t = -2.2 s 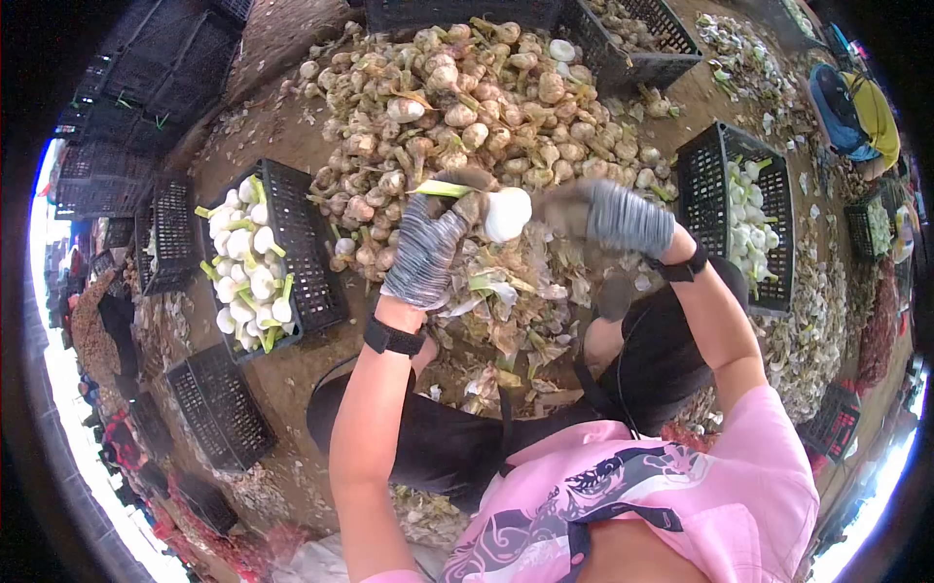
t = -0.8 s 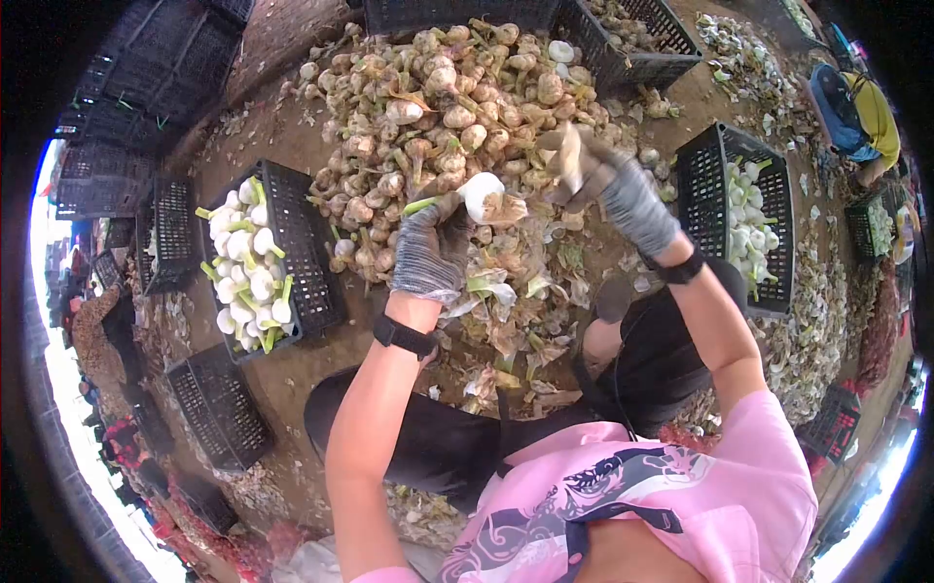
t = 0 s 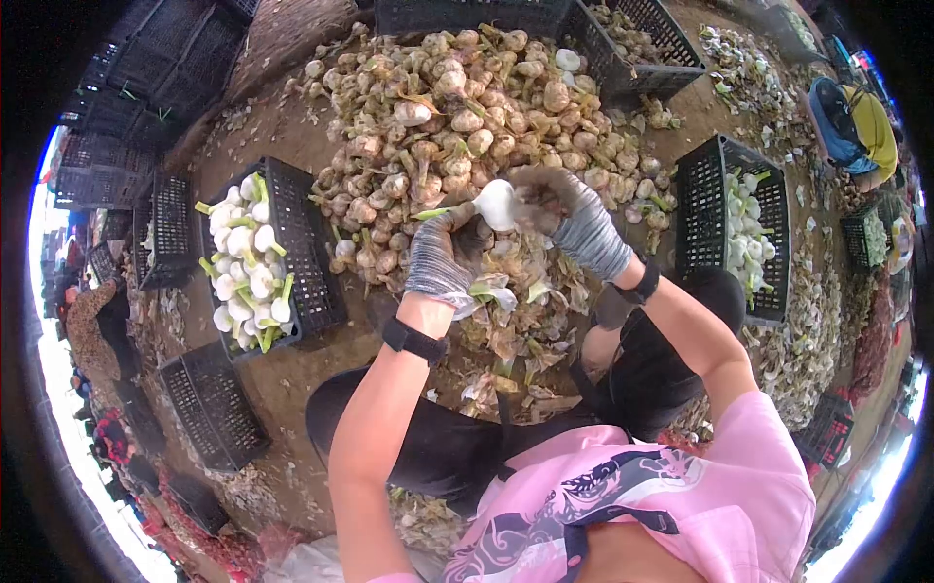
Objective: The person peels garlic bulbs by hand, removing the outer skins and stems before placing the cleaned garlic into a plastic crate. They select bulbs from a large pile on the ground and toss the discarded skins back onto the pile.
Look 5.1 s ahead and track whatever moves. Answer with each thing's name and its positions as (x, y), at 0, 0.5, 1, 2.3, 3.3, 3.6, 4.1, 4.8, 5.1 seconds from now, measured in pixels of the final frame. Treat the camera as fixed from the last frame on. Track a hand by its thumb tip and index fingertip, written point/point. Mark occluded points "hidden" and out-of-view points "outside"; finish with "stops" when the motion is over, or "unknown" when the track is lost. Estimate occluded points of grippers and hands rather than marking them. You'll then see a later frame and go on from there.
garlic bulb with green stem: (495, 206) (507, 193) (563, 60) hidden hidden hidden hidden hidden hidden
large garlic bulb with green stem: hidden hidden hidden (511, 208) (512, 205) (490, 200) (505, 210) (486, 218) (513, 195)
left hand: (463, 207)/(468, 203) (468, 201)/(458, 185) (466, 200)/(466, 192) (535, 239)/(500, 179) (540, 239)/(504, 177) (453, 174)/(502, 182) (471, 183)/(504, 205) (463, 172)/(501, 199) (526, 199)/(504, 168)
right hand: (524, 208)/(524, 184) (519, 159)/(502, 170) (575, 57)/(574, 58) (528, 197)/(524, 189) (547, 198)/(540, 184) (546, 212)/(533, 186) (539, 206)/(531, 192) (537, 228)/(527, 209) (552, 215)/(540, 185)

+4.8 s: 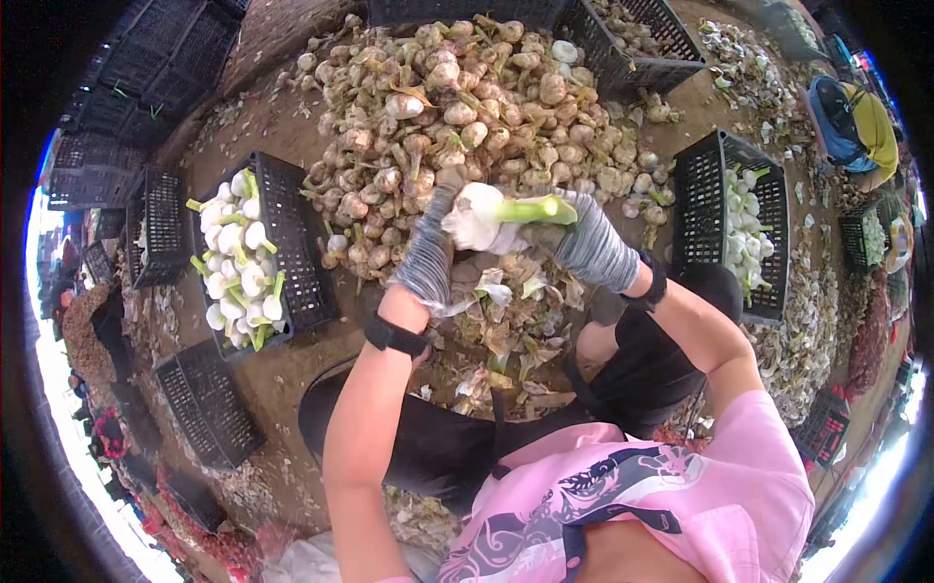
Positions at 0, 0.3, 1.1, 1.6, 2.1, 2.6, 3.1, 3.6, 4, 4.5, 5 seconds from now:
large garlic bulb with green stem: (477, 216) (506, 192) (513, 232) (487, 204) (462, 196) (480, 206) (472, 201) hidden hidden hidden hidden
left hand: (453, 168)/(493, 196) (519, 198)/(495, 164) (507, 206)/(497, 171) (461, 188)/(462, 174) (424, 182)/(425, 172) (446, 180)/(441, 172) (438, 181)/(443, 177) (463, 199)/(454, 182) (474, 205)/(468, 191) (496, 216)/(490, 203) (523, 216)/(501, 175)
right hand: (531, 226)/(520, 207) (546, 213)/(534, 182) (555, 189)/(543, 186) (535, 267)/(520, 251) (611, 196)/(592, 169) (525, 222)/(513, 197) (517, 235)/(505, 212) outside (568, 139)/(566, 132) (554, 158)/(556, 154) (546, 178)/(539, 157)

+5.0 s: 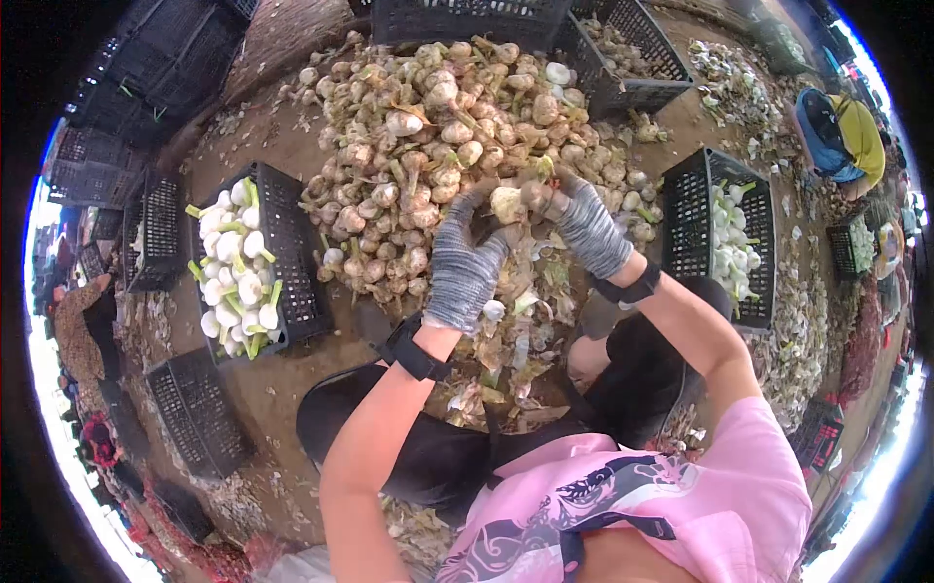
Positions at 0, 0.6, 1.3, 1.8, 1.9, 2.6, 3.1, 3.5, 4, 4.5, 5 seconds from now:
small garlic bulb with short stem: (509, 203) (509, 208) (499, 205) (495, 220) (500, 214) (504, 221) (473, 209) (608, 215) hidden hidden hidden
left hand: (518, 226)/(499, 188) (501, 221)/(507, 206) (510, 218)/(501, 200) (485, 212)/(505, 229) (509, 217)/(498, 193) (516, 222)/(509, 192) (448, 191)/(481, 181) (517, 238)/(504, 220) (491, 239)/(492, 241) (489, 248)/(487, 249) (493, 248)/(492, 240)
right hand: (540, 191)/(533, 173) (539, 210)/(533, 190) (533, 211)/(525, 195) (534, 224)/(524, 209) (538, 224)/(528, 206) (550, 213)/(541, 198) (543, 303)/(521, 269) (632, 204)/(612, 201) (572, 210)/(569, 203) (564, 204)/(568, 197) (564, 195)/(567, 196)

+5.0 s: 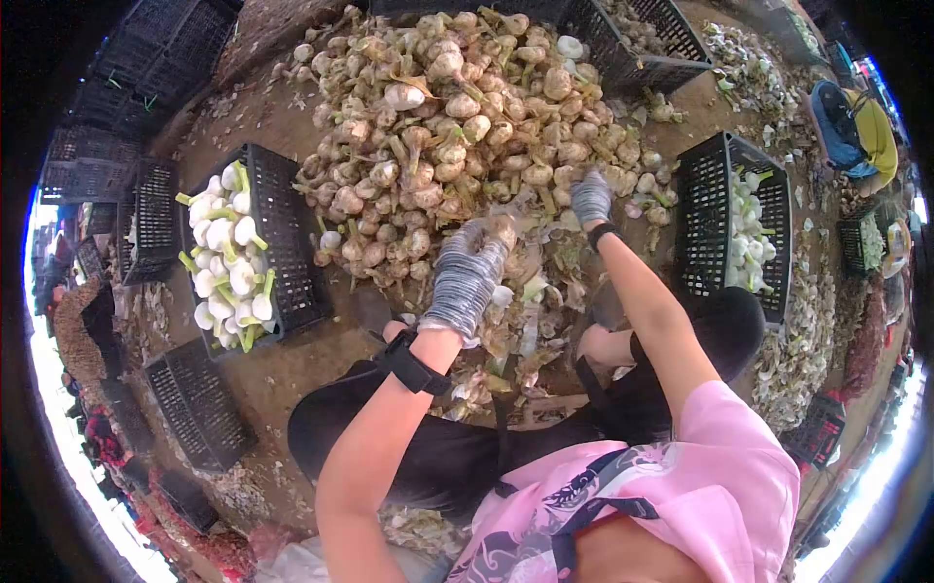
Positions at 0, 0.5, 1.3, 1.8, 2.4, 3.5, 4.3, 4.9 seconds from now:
garlic bulb with green stem: hidden (553, 213) (522, 221) (535, 225) (544, 195) (532, 206) (547, 218) (548, 212)
left hand: (505, 234)/(504, 225) (568, 252)/(542, 185) (492, 192)/(524, 208) (561, 246)/(546, 204) (525, 210)/(523, 188) (502, 209)/(518, 214) (519, 211)/(529, 216) (526, 210)/(520, 212)
right hand: (578, 175)/(581, 176) (583, 201)/(569, 188) (564, 244)/(560, 215) (578, 230)/(572, 203) (598, 226)/(581, 204) (646, 190)/(617, 186) (568, 226)/(564, 221) (573, 224)/(571, 208)

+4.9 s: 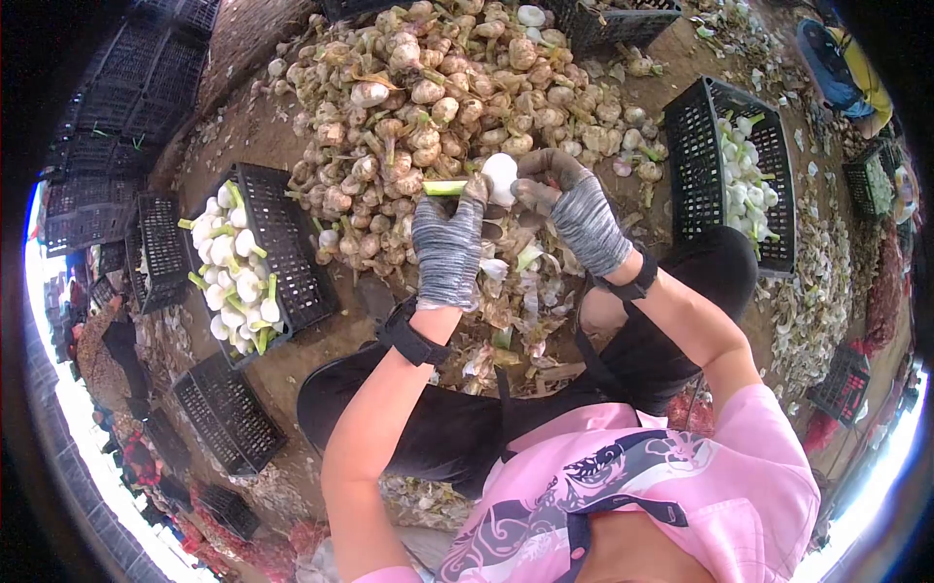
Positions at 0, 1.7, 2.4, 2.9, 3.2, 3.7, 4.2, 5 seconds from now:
garlic bulb with green stem: (498, 179) (582, 173) hidden hidden hidden hidden hidden hidden
garlic bulb with green stem: hidden hidden hidden (506, 193) (488, 182) (469, 205) (484, 197) (506, 203)
left hand: (475, 181)/(474, 184) (521, 206)/(523, 210) (465, 208)/(472, 205) (484, 216)/(463, 191) (510, 217)/(480, 155) (427, 171)/(472, 187) (496, 193)/(472, 170) (483, 200)/(483, 179)
right hand: (521, 187)/(521, 172) (598, 154)/(590, 152) (569, 184)/(566, 188) (533, 196)/(522, 179) (524, 171)/(514, 164) (505, 224)/(498, 199) (527, 194)/(517, 196) (557, 149)/(535, 147)

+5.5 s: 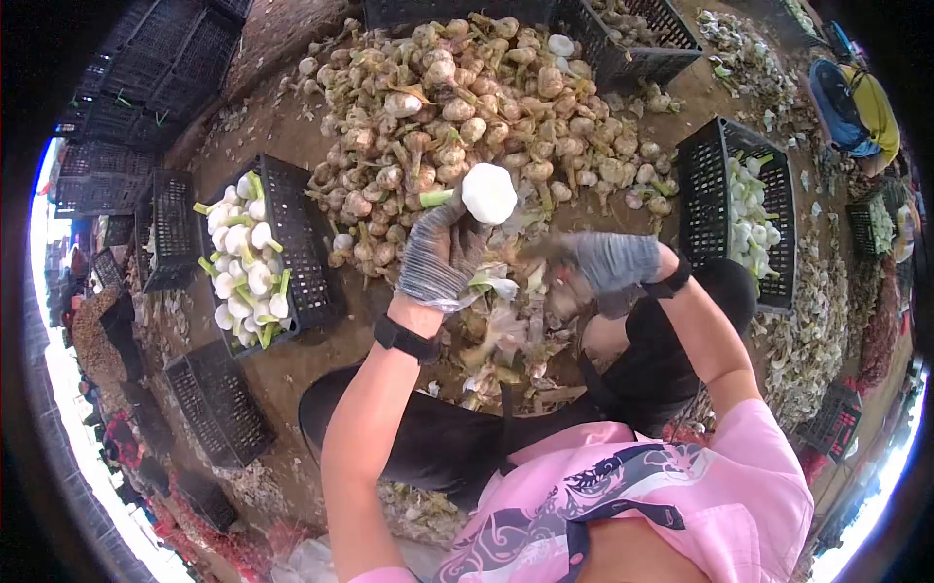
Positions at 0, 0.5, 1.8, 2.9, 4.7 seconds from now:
garlic bulb with green stem: (487, 194) outside hidden hidden hidden
large garlic bulb with thick stem: hidden hidden (503, 199) (481, 215) (475, 187)
left hand: (461, 201)/(472, 186) (473, 198)/(464, 181) (507, 232)/(474, 173) (456, 183)/(495, 192) (441, 187)/(456, 179)
right hand: (567, 300)/(529, 271) outside (541, 189)/(541, 177) (536, 237)/(528, 209) (606, 228)/(572, 190)

